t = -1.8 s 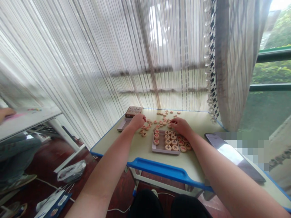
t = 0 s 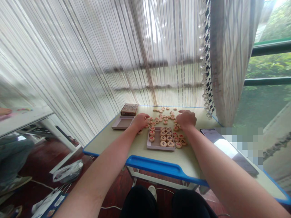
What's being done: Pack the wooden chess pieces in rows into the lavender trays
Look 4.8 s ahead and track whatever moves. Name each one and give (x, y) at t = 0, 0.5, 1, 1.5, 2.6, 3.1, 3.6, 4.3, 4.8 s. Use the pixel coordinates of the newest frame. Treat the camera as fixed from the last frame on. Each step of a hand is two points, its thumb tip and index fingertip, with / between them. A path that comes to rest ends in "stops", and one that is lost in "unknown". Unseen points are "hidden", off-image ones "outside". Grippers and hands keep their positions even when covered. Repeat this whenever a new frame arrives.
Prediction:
left hand: (147, 119)/(149, 117) (145, 120)/(150, 118) (147, 120)/(151, 116) (149, 119)/(148, 120) (145, 119)/(147, 119) (146, 119)/(148, 119) (146, 119)/(149, 119) (147, 118)/(149, 117) (147, 115)/(148, 111)
right hand: (180, 116)/(179, 113) (180, 117)/(179, 113) (173, 120)/(171, 118) (179, 117)/(177, 115) (166, 122)/(167, 121) (167, 118)/(164, 117) (161, 118)/(159, 117) (172, 122)/(169, 124) (167, 123)/(164, 120)

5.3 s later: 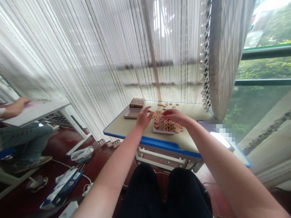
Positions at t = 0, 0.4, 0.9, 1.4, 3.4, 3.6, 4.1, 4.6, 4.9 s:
round wooden chess piece with red character: hidden hidden hidden hidden (164, 108) (164, 109) (156, 127) stops
left hand: (152, 112)/(151, 107) (159, 119)/(159, 111) (160, 117)/(160, 114) (155, 121)/(154, 120) (147, 116)/(148, 114) (148, 116)/(149, 113) (145, 116)/(146, 112) (145, 116)/(146, 114) (146, 116)/(146, 114)
right hand: (163, 117)/(162, 115) (163, 115)/(163, 113) (161, 115)/(162, 114) (173, 105)/(170, 108) (164, 111)/(164, 109) (162, 111)/(162, 110) (154, 127)/(156, 127) (154, 129)/(154, 127) (154, 129)/(153, 127)

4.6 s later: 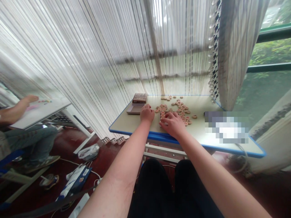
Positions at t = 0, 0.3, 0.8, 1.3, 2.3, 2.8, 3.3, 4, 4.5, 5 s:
left hand: (151, 110)/(151, 108) (151, 110)/(151, 109) (152, 111)/(152, 111) (154, 111)/(154, 112) (155, 111)/(154, 112) (154, 111)/(153, 112) (154, 111)/(153, 112) (155, 113)/(157, 109) (154, 114)/(156, 112) (154, 114)/(154, 110)
right hand: (161, 123)/(162, 121) (162, 123)/(160, 121) (162, 124)/(160, 122) (163, 124)/(161, 124) (164, 123)/(163, 124) (165, 122)/(166, 125) (167, 124)/(165, 124) (181, 108)/(181, 107) (180, 111)/(181, 111) (183, 109)/(183, 107)

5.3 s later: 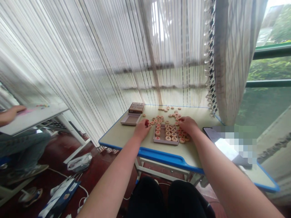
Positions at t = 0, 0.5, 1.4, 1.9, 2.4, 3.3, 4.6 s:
round wooden chess piece with red character: hidden hidden (181, 140) (181, 140) (181, 140) (184, 135) (166, 131)
left hand: (150, 126)/(149, 121) (143, 126)/(149, 120) (145, 127)/(149, 123) (145, 127)/(150, 125) (146, 127)/(151, 125) (145, 126)/(149, 123) (146, 123)/(149, 119)
right hand: (180, 122)/(179, 120) (181, 121)/(180, 117) (189, 122)/(188, 116) (186, 123)/(184, 119) (185, 124)/(183, 121) (187, 140)/(183, 136) (167, 135)/(167, 132)

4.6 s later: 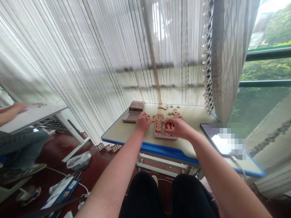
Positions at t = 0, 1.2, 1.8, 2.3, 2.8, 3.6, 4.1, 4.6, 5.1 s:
round wooden chess piece with red character: (166, 127) (160, 131) (159, 132) stops
left hand: (147, 120)/(150, 117) (148, 120)/(149, 118) (148, 120)/(149, 119) (147, 120)/(149, 119) (149, 121)/(152, 119) (156, 117)/(159, 115) stops
right hand: (167, 130)/(168, 128) (161, 131)/(161, 132) (160, 132)/(158, 132) (166, 124)/(163, 123) (182, 118)/(180, 116) (182, 115)/(182, 113) (163, 116)/(162, 115) (162, 123)/(161, 121) (162, 124)/(162, 122)

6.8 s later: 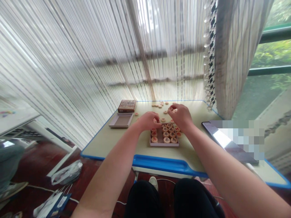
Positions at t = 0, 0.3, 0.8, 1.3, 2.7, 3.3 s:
round wooden chess piece: (170, 111) (160, 122) (159, 126) stops
left hand: (160, 124)/(160, 123) (153, 111)/(150, 112) (152, 112)/(149, 112) (154, 114)/(150, 113) (161, 115)/(160, 116) (151, 106)/(151, 111)
right hand: (169, 110)/(170, 108) (160, 121)/(161, 119) (158, 127)/(158, 124) (159, 129)/(159, 127) (161, 117)/(160, 114) (164, 124)/(164, 122)

